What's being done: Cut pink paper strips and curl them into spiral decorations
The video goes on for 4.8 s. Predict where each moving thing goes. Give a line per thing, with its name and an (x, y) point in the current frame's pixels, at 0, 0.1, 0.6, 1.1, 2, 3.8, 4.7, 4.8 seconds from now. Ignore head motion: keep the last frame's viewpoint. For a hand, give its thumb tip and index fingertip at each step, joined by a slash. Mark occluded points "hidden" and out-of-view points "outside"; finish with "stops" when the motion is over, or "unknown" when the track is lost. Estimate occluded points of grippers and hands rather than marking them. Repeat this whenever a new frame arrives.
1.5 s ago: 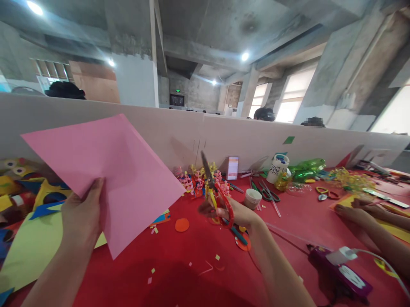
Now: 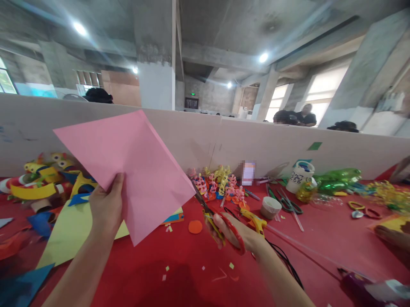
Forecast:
pink paper sheet: (131, 167) (131, 167) (130, 166) (130, 166) (130, 166) (140, 169) stops

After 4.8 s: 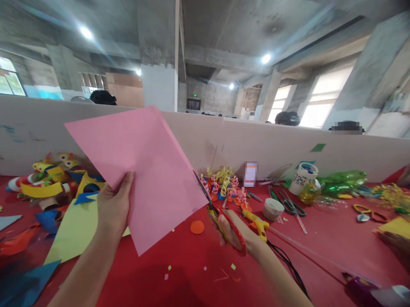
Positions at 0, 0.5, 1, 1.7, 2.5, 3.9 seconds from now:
pink paper sheet: (143, 169) (143, 170) (151, 173) (158, 177) (157, 174) (166, 181)
red and yellow scissors: (215, 211) (214, 209) (215, 211) (217, 209) (217, 209) (220, 204)
left hand: (134, 174)/(132, 171) (133, 174)/(131, 171) (138, 175)/(137, 172) (145, 176)/(144, 177) (144, 176)/(143, 176) (153, 179)/(151, 178)
right hand: (216, 216)/(217, 228) (215, 220)/(221, 227) (215, 216)/(216, 237) (214, 216)/(217, 231) (212, 216)/(217, 227) (219, 215)/(218, 227)

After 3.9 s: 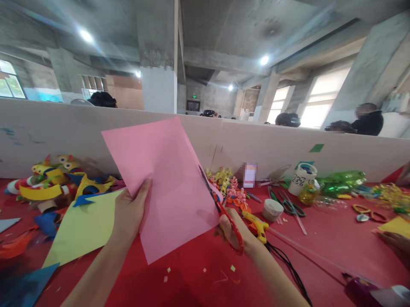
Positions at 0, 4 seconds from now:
pink paper sheet: (165, 182) (178, 193)
left hand: (152, 180)/(150, 180) (162, 187)/(163, 182)

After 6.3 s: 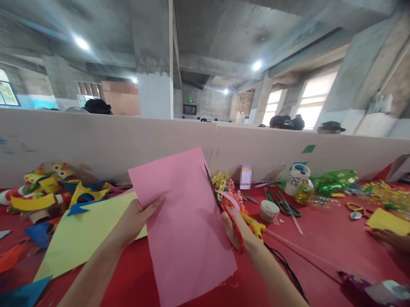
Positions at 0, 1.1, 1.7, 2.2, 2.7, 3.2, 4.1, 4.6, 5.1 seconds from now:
pink paper sheet: (186, 222) (182, 215) (183, 214) (185, 215) (185, 219) (186, 222) (185, 227) (138, 231) (149, 224)
red and yellow scissors: (220, 206) (219, 206) (223, 205) (224, 206) (223, 205) (225, 205) (221, 205) (214, 206) (205, 228)
pink paper strip: hidden hidden hidden hidden hidden hidden (235, 219) (221, 221) (196, 251)
left hand: (164, 199)/(167, 191) (162, 198)/(167, 194) (169, 202)/(172, 195) (167, 202)/(172, 195) (168, 202)/(172, 195) (171, 205)/(175, 204) (170, 202)/(174, 197) (134, 197)/(131, 200) (146, 188)/(147, 184)
right hand: (218, 210)/(221, 225) (215, 211)/(212, 216) (220, 210)/(226, 223) (219, 209)/(224, 224) (220, 209)/(221, 224) (220, 209)/(228, 221) (218, 208)/(221, 224) (206, 216)/(212, 233) (196, 234)/(205, 243)

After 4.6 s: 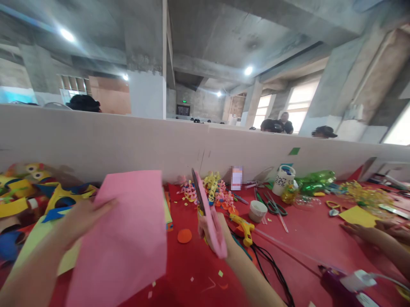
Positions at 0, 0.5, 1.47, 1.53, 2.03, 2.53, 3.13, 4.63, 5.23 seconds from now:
pink paper sheet: (123, 237) (135, 229) (135, 229) (135, 229) (135, 229) (143, 228) (119, 235) stops
red and yellow scissors: (204, 209) (196, 232) (224, 234) (224, 236) (219, 267) stops
pink paper strip: (212, 223) (185, 255) (182, 256) (182, 257) (190, 266) (205, 250) (202, 272) (192, 273) (188, 264)
left hand: (121, 201)/(118, 204) (134, 192)/(136, 187) (182, 218)/(183, 222) (182, 217)/(185, 222) (194, 231)/(196, 245) (159, 270)/(171, 243) (184, 233)/(190, 230) (186, 230)/(190, 225) (190, 226)/(188, 221)
right hand: (196, 218)/(202, 235) (186, 238)/(195, 246) (222, 237)/(228, 241) (222, 242)/(227, 244) (186, 224)/(186, 228) (203, 208)/(203, 212) (193, 233)/(189, 237) (188, 226)/(190, 228) (187, 222)/(191, 224)

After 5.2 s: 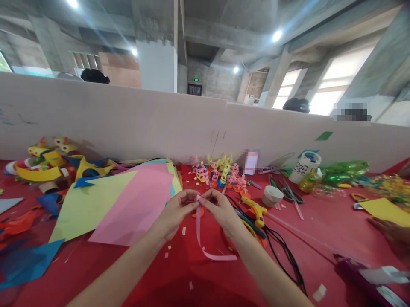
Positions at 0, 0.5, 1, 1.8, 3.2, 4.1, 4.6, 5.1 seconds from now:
pink paper strip: (199, 235) (191, 234) (182, 230) (201, 203) (185, 226) (203, 223) (202, 222) (200, 218)
left hand: (203, 202)/(200, 197) (198, 199)/(196, 193) (200, 203)/(202, 198) (200, 204)/(203, 199) (199, 206)/(202, 198) (196, 200)/(197, 200) (200, 204)/(200, 201) (195, 206)/(197, 205)
right hand: (199, 198)/(202, 201) (199, 200)/(201, 203) (200, 206)/(201, 209) (203, 206)/(199, 205) (201, 200)/(202, 195) (202, 206)/(201, 204) (205, 203)/(201, 205) (203, 208)/(200, 210)

